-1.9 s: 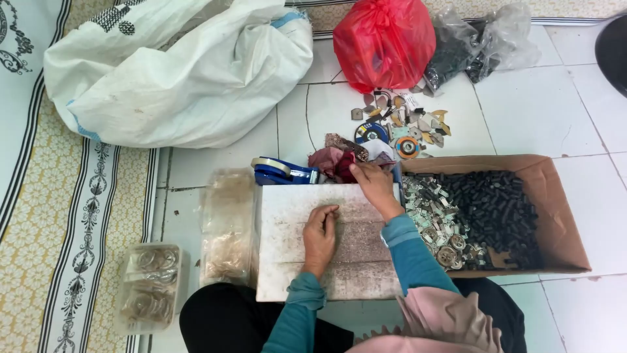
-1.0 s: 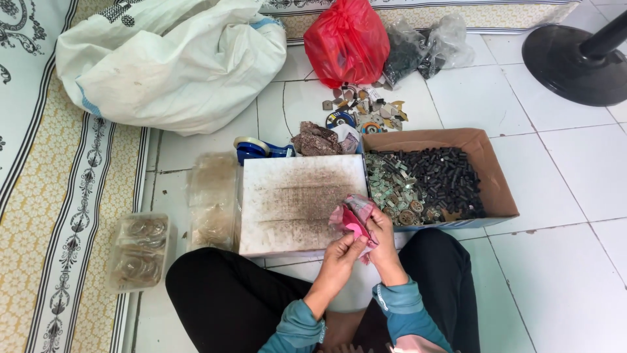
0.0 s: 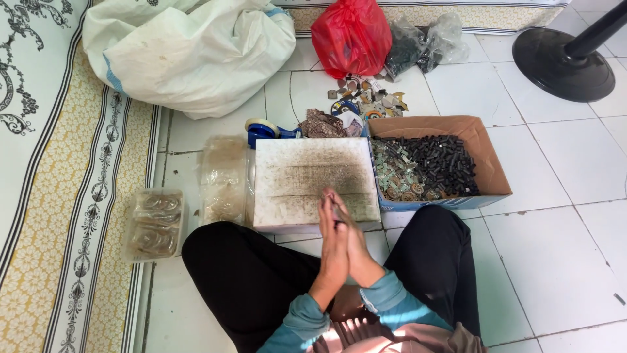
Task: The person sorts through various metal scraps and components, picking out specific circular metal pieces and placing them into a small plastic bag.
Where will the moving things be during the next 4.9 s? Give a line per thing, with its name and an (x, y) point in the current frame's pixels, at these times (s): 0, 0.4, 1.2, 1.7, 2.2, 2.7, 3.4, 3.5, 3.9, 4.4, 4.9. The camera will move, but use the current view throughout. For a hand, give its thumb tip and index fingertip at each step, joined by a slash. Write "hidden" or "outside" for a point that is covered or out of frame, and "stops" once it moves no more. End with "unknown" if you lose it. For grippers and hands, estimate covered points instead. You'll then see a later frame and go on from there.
pink and red cloth rag: (336, 212) (325, 214) (340, 117) (332, 91) (324, 62) (338, 126) (341, 161) (353, 154) (340, 164) (348, 163) (358, 162)
left hand: (344, 222)/(329, 194) (338, 219)/(328, 193) (333, 130)/(328, 110) (335, 53)/(337, 32) (327, 80)/(319, 62) (324, 94)/(331, 103) (323, 143)/(338, 141) (331, 146)/(350, 143) (320, 161)/(344, 157) (328, 154)/(352, 152) (332, 156)/(360, 156)
right hand: (343, 210)/(331, 200) (335, 194)/(324, 174) (318, 133)/(313, 108) (327, 63)/(322, 30) (312, 79)/(309, 57) (332, 120)/(331, 110) (343, 160)/(348, 156) (351, 153)/(356, 150) (349, 159)/(348, 153) (352, 163)/(353, 157) (360, 161)/(363, 155)

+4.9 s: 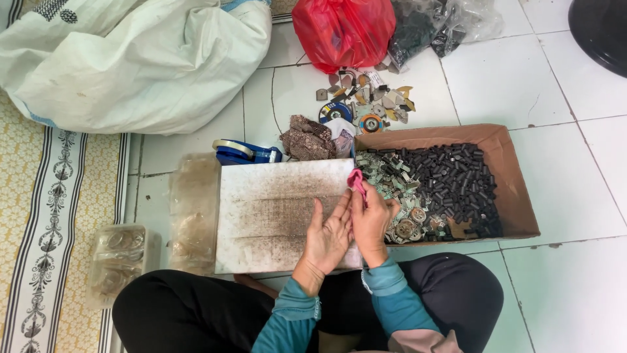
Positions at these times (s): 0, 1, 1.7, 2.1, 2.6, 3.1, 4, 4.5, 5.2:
pink and red cloth rag: (357, 182) (312, 206) (322, 172) (321, 141) stops
dull round metal disc: hidden hidden hidden hidden hidden (393, 197) (320, 194) (323, 194) (327, 194)
left hand: (314, 197)/(353, 189) (303, 195)/(315, 194) (307, 154)/(324, 170) (320, 127)/(304, 133) (376, 221)/(376, 212) (383, 216)/(389, 199) (319, 202)/(319, 193) (350, 195)/(359, 186) (378, 228)/(377, 229)
right hand: (355, 190)/(358, 184) (344, 222)/(325, 202) (360, 209)/(344, 203) (425, 176)/(420, 165) (393, 215)/(390, 216) (394, 205)/(391, 202) (326, 200)/(322, 194) (370, 187)/(369, 179) (392, 218)/(387, 214)

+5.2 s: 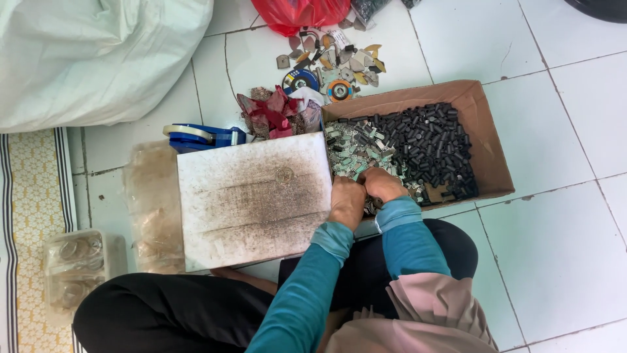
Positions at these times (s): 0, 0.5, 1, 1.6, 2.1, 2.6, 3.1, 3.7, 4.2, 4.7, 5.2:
round silver metal disc: hidden (356, 163) (299, 181) (286, 186) stops
round silver metal disc: hidden hidden hidden hidden hidden hidden (368, 164) (335, 182) (319, 191) (292, 206) (290, 202)
left hand: (352, 195)/(351, 195) (351, 169)/(354, 161) (298, 183)/(293, 175) (287, 192)/(282, 180) (367, 183)/(374, 177) (362, 186)/(363, 184) (368, 172)/(368, 155) (335, 186)/(330, 180) (321, 197)/(316, 189) (291, 207)/(284, 204) (312, 184)/(314, 175)
right hand: (366, 184)/(361, 179) (362, 172)/(358, 167) (301, 184)/(301, 173) (289, 186)/(287, 178) (381, 171)/(379, 165) (380, 182)/(382, 185) (374, 170)/(374, 165) (341, 185)/(340, 177) (329, 196)/(326, 191) (294, 201)/(294, 197) (329, 186)/(327, 181)

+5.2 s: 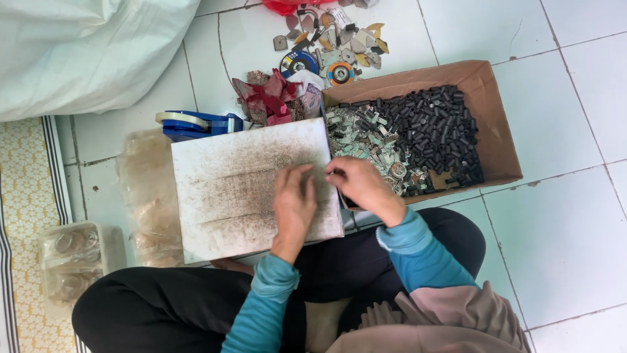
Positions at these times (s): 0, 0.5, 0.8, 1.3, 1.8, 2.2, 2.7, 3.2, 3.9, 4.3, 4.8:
round silver metal disc: hidden hidden hidden (369, 155) (298, 200) (286, 207) (291, 208) stops
round silver metal disc: hidden hidden hidden hidden hidden hidden hidden hidden (377, 155) (350, 149) (300, 158)
left hand: (311, 178)/(314, 168) (369, 190)/(367, 188) (368, 189)/(367, 185) (369, 162)/(372, 147) (298, 208)/(294, 191) (286, 216)/(281, 202) (351, 182)/(358, 171) (367, 192)/(368, 183) (370, 162)/(373, 149) (343, 160)/(340, 143) (302, 169)/(290, 155)
right hand: (329, 180)/(327, 174) (394, 180)/(395, 180) (384, 181)/(384, 179) (373, 158)/(376, 151) (304, 204)/(301, 193) (290, 212)/(284, 198) (364, 165)/(362, 156) (388, 183)/(388, 185) (381, 155)/(384, 150) (354, 151)/(355, 141) (303, 156)/(305, 150)

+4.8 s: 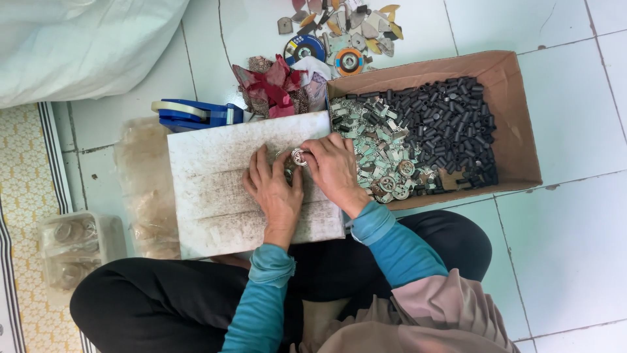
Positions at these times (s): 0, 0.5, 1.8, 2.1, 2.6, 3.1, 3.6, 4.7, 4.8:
round silver metal disc: hidden hidden hidden (372, 155) (305, 172) (311, 173) stops
left hand: (301, 168)/(288, 153) (344, 164)/(338, 150) (380, 178)/(380, 165) (371, 163)/(375, 143) (306, 179)/(303, 165) (311, 174)/(312, 160) (367, 182)/(367, 182) (330, 193)/(329, 187) (322, 198)/(322, 191)
right hand: (302, 155)/(304, 149) (370, 143)/(371, 132) (396, 165)/(389, 168) (381, 155)/(379, 148) (310, 173)/(308, 168) (331, 155)/(331, 150) (393, 170)/(390, 174) (339, 185)/(336, 179) (329, 189)/(327, 184)

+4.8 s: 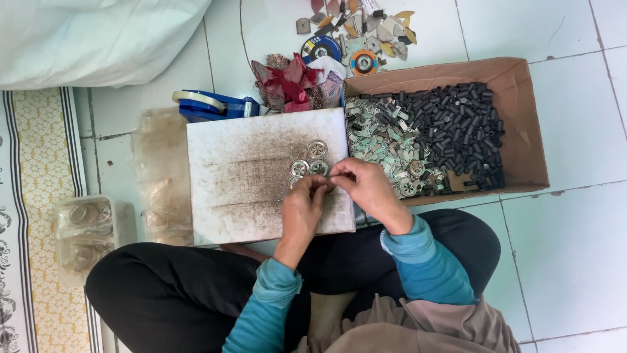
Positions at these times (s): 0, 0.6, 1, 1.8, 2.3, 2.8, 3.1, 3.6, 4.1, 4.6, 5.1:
round coppery metal disc: (328, 180) (311, 182) stops
round silver metal disc: hidden hidden hidden (391, 156) (347, 175) (317, 203) stops
left hand: (327, 189)/(326, 183) (312, 185)/(308, 173) (395, 165)/(404, 155) (388, 165)/(391, 146) (341, 179)/(346, 163) (314, 203)/(310, 191) (322, 196)/(320, 184) (375, 186)/(377, 186) (375, 182)/(376, 183) (378, 177)/(382, 157) (389, 168)/(386, 165)
right hand: (334, 180)/(332, 175) (320, 185)/(320, 175) (411, 154)/(415, 147) (396, 160)/(393, 157) (353, 174)/(349, 164) (316, 198)/(318, 194) (339, 179)/(336, 176) (399, 178)/(391, 176) (395, 176)/(391, 178) (402, 165)/(397, 166) (398, 156)/(397, 154)

